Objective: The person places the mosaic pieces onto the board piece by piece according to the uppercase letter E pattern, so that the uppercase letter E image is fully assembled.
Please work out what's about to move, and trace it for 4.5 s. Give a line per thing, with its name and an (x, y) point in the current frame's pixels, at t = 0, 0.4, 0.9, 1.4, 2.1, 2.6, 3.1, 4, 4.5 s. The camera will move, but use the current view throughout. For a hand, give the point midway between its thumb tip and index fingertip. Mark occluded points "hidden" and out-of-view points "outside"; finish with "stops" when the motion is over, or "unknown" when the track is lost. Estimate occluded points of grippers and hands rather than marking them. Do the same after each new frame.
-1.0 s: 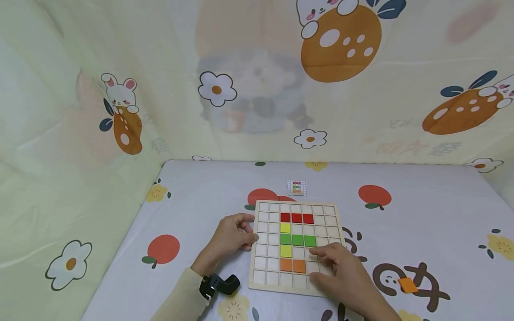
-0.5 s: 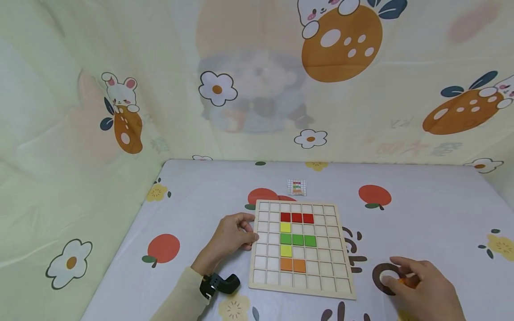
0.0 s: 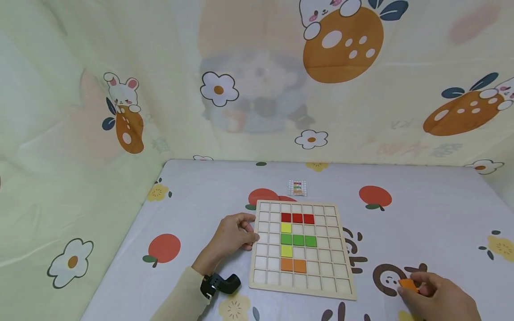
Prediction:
orange square mosaic tile: (408, 285) (398, 286) (374, 276) (369, 277) (333, 264) (318, 265) (315, 267) stops
right hand: (408, 286) (400, 283) (377, 272) (371, 273) (338, 263) (322, 264) stops

